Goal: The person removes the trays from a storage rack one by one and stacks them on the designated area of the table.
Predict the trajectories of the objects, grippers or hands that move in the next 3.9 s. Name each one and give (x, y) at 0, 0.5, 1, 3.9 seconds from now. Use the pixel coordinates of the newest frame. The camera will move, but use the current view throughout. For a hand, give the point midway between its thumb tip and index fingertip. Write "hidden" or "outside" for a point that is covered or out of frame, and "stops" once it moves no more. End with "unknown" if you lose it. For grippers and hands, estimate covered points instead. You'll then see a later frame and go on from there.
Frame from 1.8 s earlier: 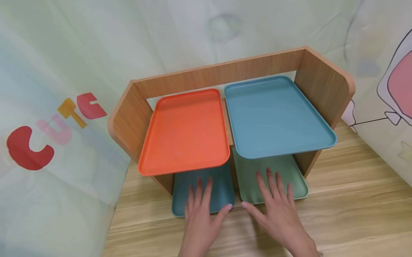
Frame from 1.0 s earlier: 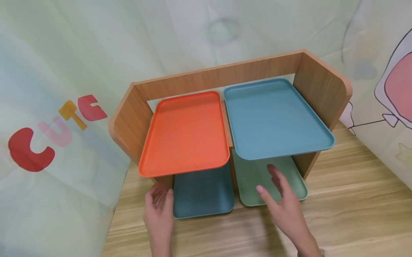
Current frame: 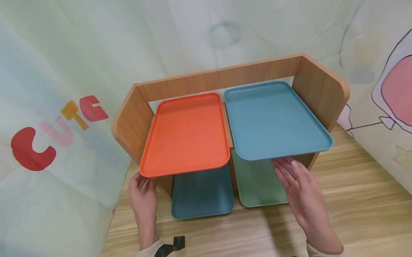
right hand: (278, 158) (285, 151) (284, 148) unknown

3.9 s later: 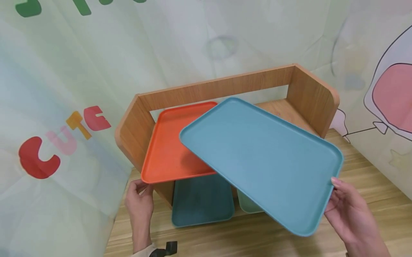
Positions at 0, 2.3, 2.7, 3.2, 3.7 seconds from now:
light blue tray: hidden hidden (243, 218) (244, 223) (248, 225)

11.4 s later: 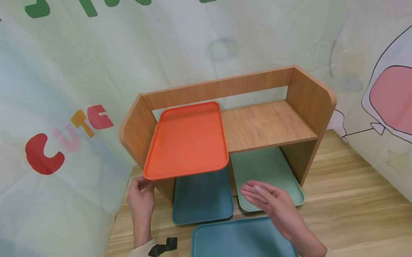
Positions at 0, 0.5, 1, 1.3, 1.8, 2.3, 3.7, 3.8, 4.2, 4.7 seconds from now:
orange tray: (188, 140) (188, 140) (188, 140) (188, 140) (188, 140) (188, 140) (196, 153) (198, 154) (202, 160) (207, 166)
right hand: (244, 183) (231, 176) (221, 171) (216, 167) (211, 164) (209, 161) (235, 169) (237, 170) (246, 174) (259, 176)

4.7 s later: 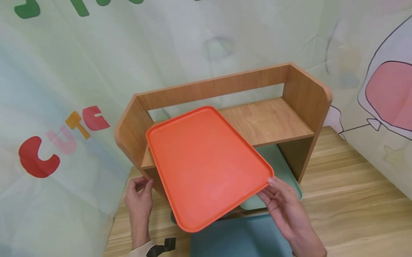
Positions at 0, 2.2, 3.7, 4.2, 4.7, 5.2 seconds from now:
orange tray: (205, 166) (237, 224) (246, 241) (244, 242) (244, 242) (247, 242)
right hand: (256, 175) (298, 206) (281, 218) stops

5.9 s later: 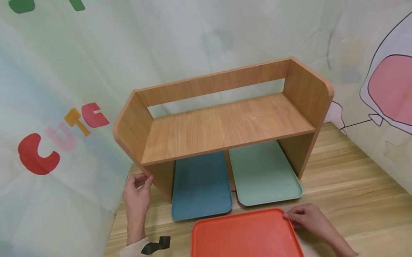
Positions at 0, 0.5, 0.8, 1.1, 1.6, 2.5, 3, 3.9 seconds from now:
right hand: (274, 214) (274, 209) (279, 203) (284, 201) (281, 198) (281, 195) (282, 191) (283, 192)

